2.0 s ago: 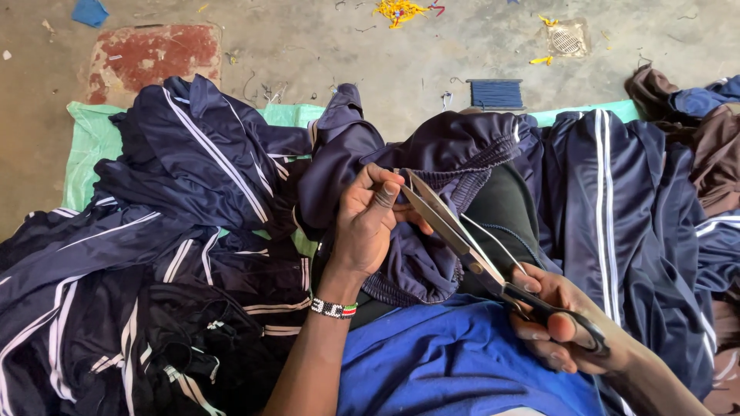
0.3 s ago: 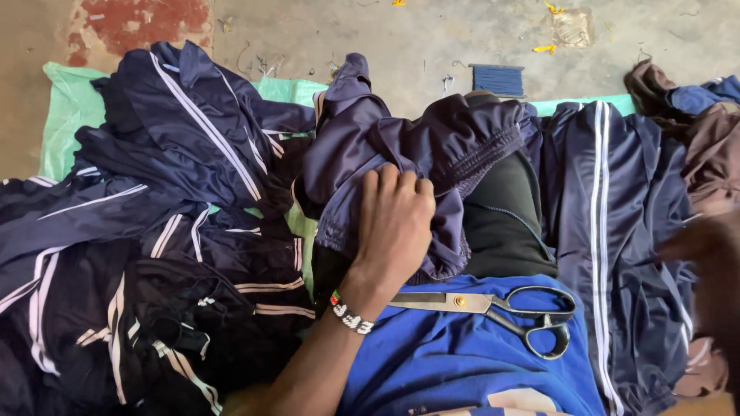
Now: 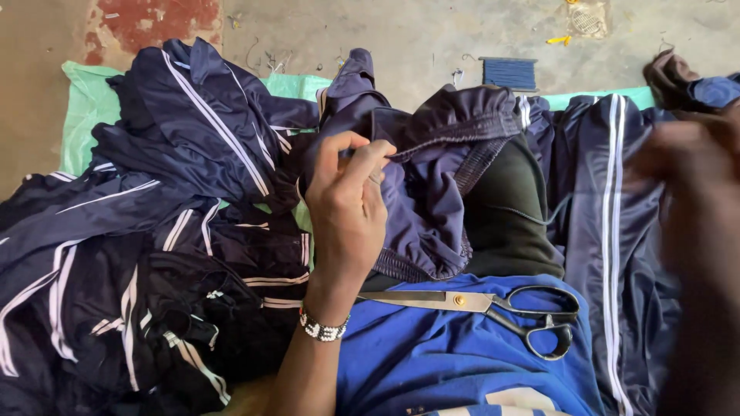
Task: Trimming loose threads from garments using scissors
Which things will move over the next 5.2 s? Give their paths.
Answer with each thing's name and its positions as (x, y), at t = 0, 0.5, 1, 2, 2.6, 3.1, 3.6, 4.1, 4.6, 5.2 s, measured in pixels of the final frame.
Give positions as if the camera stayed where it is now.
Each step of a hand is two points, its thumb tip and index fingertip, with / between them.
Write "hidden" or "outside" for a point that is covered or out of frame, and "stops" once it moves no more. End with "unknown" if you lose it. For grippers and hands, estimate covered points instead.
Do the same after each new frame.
navy track jacket with elastic hem: (410, 156) (398, 144) (371, 151) (359, 152) (362, 158) (365, 171) (375, 156) (377, 149) (393, 143) (357, 161)
bent metal wire tool: hidden (475, 76) (465, 90) (480, 86) (462, 102) (483, 95) (484, 101) (475, 107) (477, 109) (424, 125)
left hand: (368, 181)/(391, 148) (431, 198)/(424, 158) (420, 191)/(406, 148) (414, 182)/(406, 166) (420, 190)/(410, 166) (439, 211)/(423, 238) (432, 192)/(426, 216) (419, 157)/(438, 162) (402, 143)/(399, 123) (396, 205)/(399, 198)
right hand: (649, 159)/(654, 161) (441, 187)/(500, 166) (432, 178)/(483, 167) (439, 169)/(481, 167) (439, 183)/(479, 179) (445, 166)/(475, 167) (442, 175)/(477, 173) (438, 177)/(461, 173) (444, 190)/(482, 183) (434, 205)/(454, 183)

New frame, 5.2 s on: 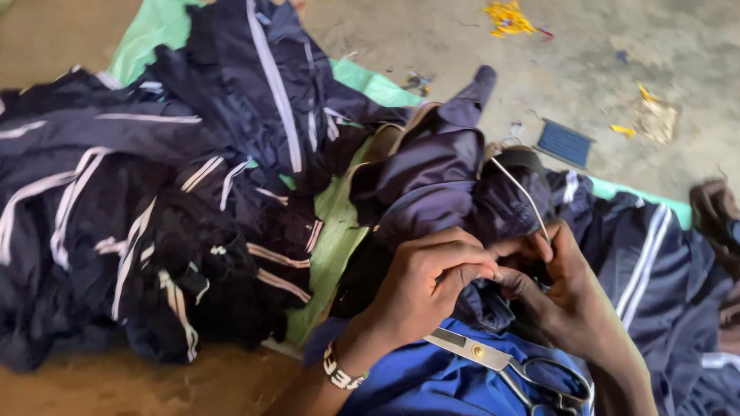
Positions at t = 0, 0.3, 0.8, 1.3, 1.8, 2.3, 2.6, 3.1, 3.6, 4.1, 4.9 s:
black-handled tailor scissors: (495, 358) (495, 358) (495, 358) (495, 358) (516, 336) (505, 321) (510, 327) (517, 333) (452, 304) (448, 301) (491, 299)
navy track jacket with elastic hem: (451, 202) (443, 205) (435, 201) (436, 208) (445, 208) (448, 206) (451, 206) (444, 203) (436, 194) (430, 194) (425, 188)
bent metal wire tool: (526, 195) (530, 182) (444, 198) (544, 284) (557, 320) (522, 288) (520, 289) (531, 297) (477, 256) (473, 259) (509, 267)
left hand: (480, 264)/(489, 260) (342, 221)/(350, 209) (394, 239)/(384, 245) (365, 246)/(368, 242) (375, 246)/(375, 242) (378, 250)/(379, 247) (376, 247)/(377, 242) (365, 243)/(368, 237) (368, 250)/(370, 247) (366, 251)/(366, 246) (387, 236)/(388, 216)
right hand: (502, 273)/(531, 262) (488, 265)/(532, 252) (437, 271)/(457, 254) (547, 361)/(551, 327) (583, 360)/(583, 358) (552, 364)/(563, 336) (559, 318)/(566, 335) (574, 328)/(582, 340) (509, 314)/(510, 301) (512, 333)/(514, 311) (583, 348)/(545, 317)

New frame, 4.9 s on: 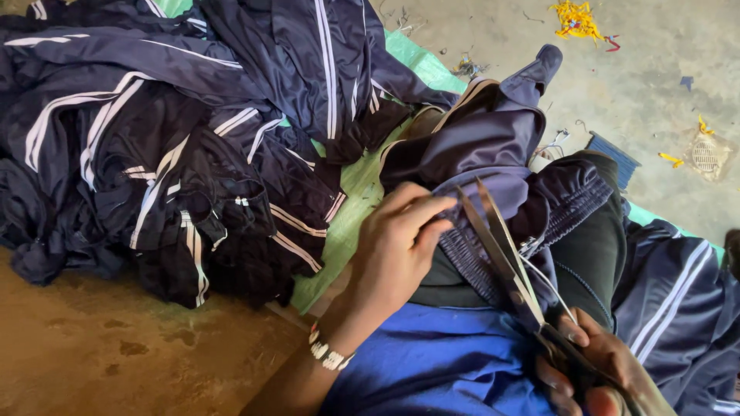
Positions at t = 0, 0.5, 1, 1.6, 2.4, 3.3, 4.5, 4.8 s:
black-handled tailor scissors: (532, 312) (539, 329) (523, 324) (506, 318) (492, 353) stops
navy track jacket with elastic hem: (495, 185) (502, 185) (502, 186) (497, 186) (498, 199) (448, 150) (481, 180) (486, 176)
bent metal wire tool: (548, 284) (554, 295) (542, 279) (535, 276) hidden (543, 202) (521, 189) (577, 192)
left hand: (443, 226)/(449, 206) (441, 219)/(444, 213) (442, 235)/(442, 225) (438, 232)/(439, 224) (449, 206)/(426, 195) (352, 105)/(344, 93) (478, 265)/(488, 322) (459, 249)/(455, 295)
right hand: (616, 381)/(578, 342) (598, 374)/(589, 355) (628, 389)/(576, 345) (584, 389)/(555, 336) (622, 380)/(622, 351) (529, 275)/(552, 253) (511, 273)/(552, 250) (515, 278)/(576, 261)

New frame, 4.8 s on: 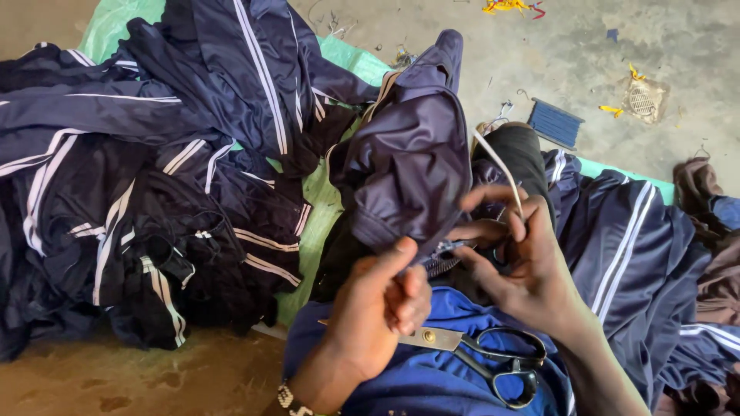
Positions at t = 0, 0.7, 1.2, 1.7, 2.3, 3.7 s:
bent metal wire tool: (503, 169) (462, 184) (451, 199) (463, 188) (450, 190) (485, 222)
left hand: (403, 244)/(406, 291) (403, 227)/(399, 268) (416, 231)/(397, 280) (439, 245)/(401, 298) (426, 251)/(394, 300) (430, 261)/(409, 302)
right hand: (462, 262)/(512, 237) (445, 262)/(480, 248) (431, 280)/(468, 260) (433, 276)/(481, 254) (432, 280)/(467, 254) (447, 272)/(503, 279)

